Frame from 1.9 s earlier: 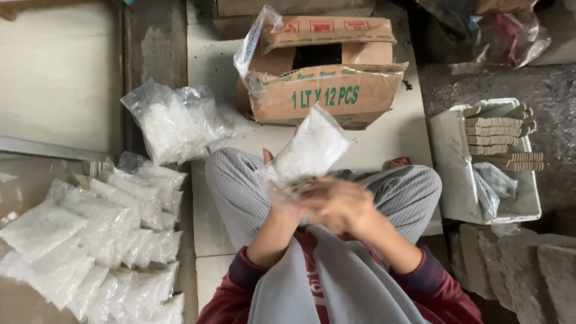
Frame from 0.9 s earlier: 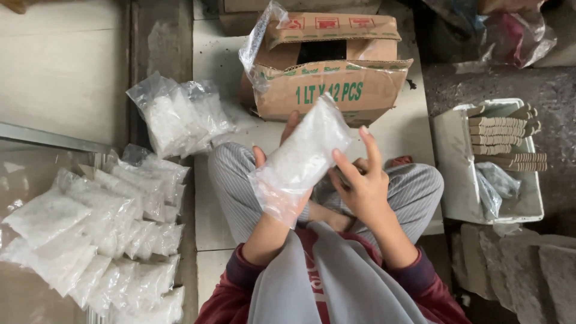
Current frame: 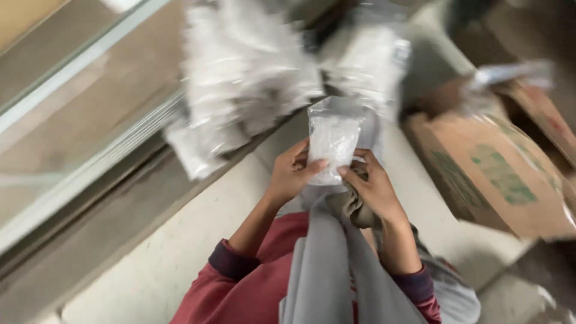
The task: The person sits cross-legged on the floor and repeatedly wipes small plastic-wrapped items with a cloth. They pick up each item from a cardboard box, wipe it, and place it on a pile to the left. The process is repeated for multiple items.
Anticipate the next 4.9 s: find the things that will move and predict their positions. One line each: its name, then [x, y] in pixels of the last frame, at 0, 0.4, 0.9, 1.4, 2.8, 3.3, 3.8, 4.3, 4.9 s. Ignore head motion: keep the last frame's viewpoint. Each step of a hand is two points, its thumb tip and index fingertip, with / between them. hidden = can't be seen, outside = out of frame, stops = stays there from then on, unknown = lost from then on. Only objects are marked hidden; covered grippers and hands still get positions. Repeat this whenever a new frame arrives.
clear plastic packet of white granules: [333, 142] [184, 126] [180, 130] [193, 133] hidden hidden hidden hidden hidden
clear plastic packet of white granules: hidden hidden hidden hidden hidden hidden hidden [523, 176] outside
beige wiping cloth: [358, 202] [233, 174] [249, 191] [356, 189] [502, 191] hidden hidden hidden outside
cardboard box with green print: [491, 162] [491, 162] [491, 162] [491, 162] [474, 162] [516, 160] [522, 149] [505, 153] [507, 149]
left hand: [329, 161]/[316, 134] [195, 144]/[181, 131] [191, 143]/[166, 135] [245, 119]/[223, 115] [509, 187]/[504, 188] [520, 186]/[530, 178] [526, 171]/[515, 168] [531, 185]/[502, 174] outside
right hand: [338, 167]/[344, 152] [220, 159]/[219, 133] [222, 172]/[205, 150] [354, 166]/[349, 167] [483, 165]/[479, 163] outside outside outside outside

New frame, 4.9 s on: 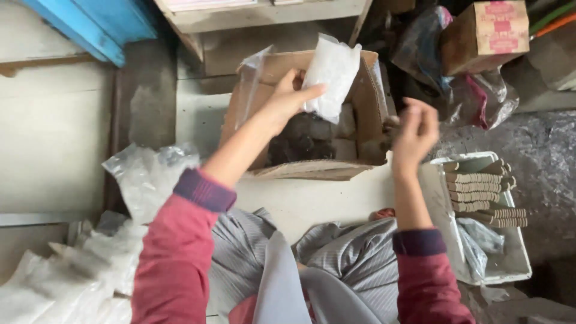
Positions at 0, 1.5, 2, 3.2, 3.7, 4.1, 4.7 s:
clear plastic packet of white granules: [330, 76] [306, 276] [292, 286] [298, 283] [284, 286] [282, 306] [294, 297]
beige wiping cloth: [392, 129] [344, 204] [302, 266] [369, 221] [307, 257] [312, 280] [342, 273]
left hand: [329, 89]/[306, 83] [304, 293]/[298, 254] [301, 294]/[296, 265] [293, 292]/[290, 267] [285, 276]/[287, 262] [282, 266]/[284, 278] [283, 261]/[286, 270]
right hand: [416, 108]/[406, 104] [333, 209]/[337, 205] [298, 274]/[299, 239] [374, 231]/[373, 213] [312, 255]/[314, 245] [308, 287]/[314, 260] [337, 282]/[351, 259]

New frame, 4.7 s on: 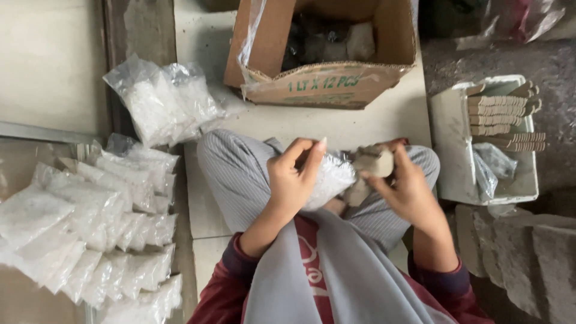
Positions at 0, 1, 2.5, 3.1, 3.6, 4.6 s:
clear plastic packet of white granules: [328, 178] [273, 160] [313, 134] [296, 140] [302, 132] [276, 115]
beige wiping cloth: [371, 167] [388, 152] [318, 179] [336, 150] [345, 158] [362, 171]
left hand: [317, 143]/[318, 154] [238, 125]/[247, 134] [269, 116]/[278, 131] [286, 128]/[307, 107] [270, 123]/[309, 103] [236, 106]/[264, 72]
right hand: [365, 176]/[381, 152] [380, 160]/[387, 137] [320, 183]/[314, 170] [337, 143]/[327, 120] [303, 216]/[285, 209] [381, 161]/[364, 144]

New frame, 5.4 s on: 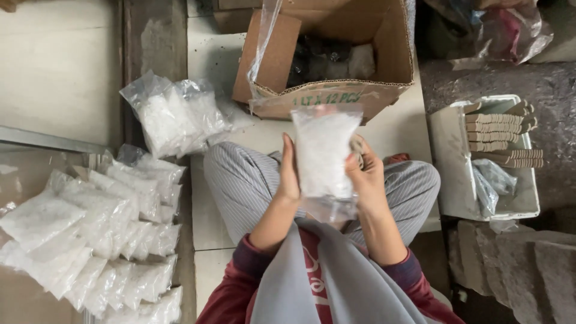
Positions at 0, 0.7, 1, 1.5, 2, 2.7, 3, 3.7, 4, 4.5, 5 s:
clear plastic packet of white granules: [326, 160] [314, 143] [314, 146] [307, 171] [293, 132] [285, 140] [281, 130] [324, 181] [324, 186] [306, 165] [326, 191]
beige wiping cloth: [358, 151] [298, 148] [291, 152] [299, 134] [306, 165] [349, 183] [334, 210] [329, 213] [343, 214] [383, 198] [333, 143]
left hand: [286, 127]/[314, 113] [293, 139]/[317, 122] [291, 138]/[307, 122] [288, 139]/[293, 117] [262, 116]/[308, 106] [250, 118]/[262, 98] [240, 117]/[238, 89] [334, 186]/[321, 185] [323, 177]/[318, 182] [309, 156]/[302, 159] [328, 152]/[323, 159]
right hand: [349, 151]/[346, 137] [295, 168]/[283, 145] [298, 164]/[291, 135] [306, 145]/[297, 122] [301, 182]/[290, 173] [355, 161]/[339, 163] [324, 174]/[313, 176] [320, 179]/[322, 186] [336, 179]/[332, 188] [388, 164]/[370, 157] [320, 221]/[311, 165]

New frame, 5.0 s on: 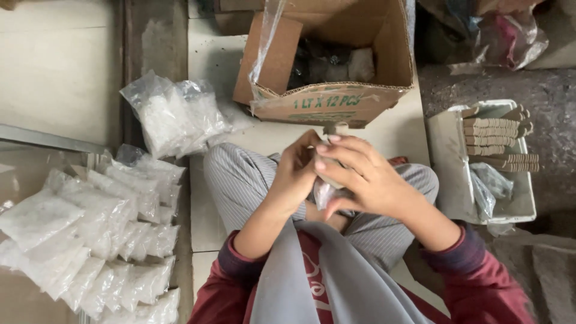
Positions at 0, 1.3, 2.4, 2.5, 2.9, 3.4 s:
clear plastic packet of white granules: [326, 189] [320, 181] [334, 188] [331, 187] [346, 191] [325, 213]
beige wiping cloth: [335, 140] [359, 182] [373, 190] [374, 189] [374, 195] [372, 220]
left hand: [329, 149]/[324, 156] [324, 165]/[324, 170] [335, 186]/[333, 179] [339, 191]/[341, 178] [343, 194]/[345, 181] [338, 203]/[330, 196]
right hand: [320, 218]/[312, 162] [343, 165]/[339, 134] [355, 174]/[353, 173] [357, 174]/[355, 175] [360, 178]/[361, 180] [360, 197]/[358, 205]

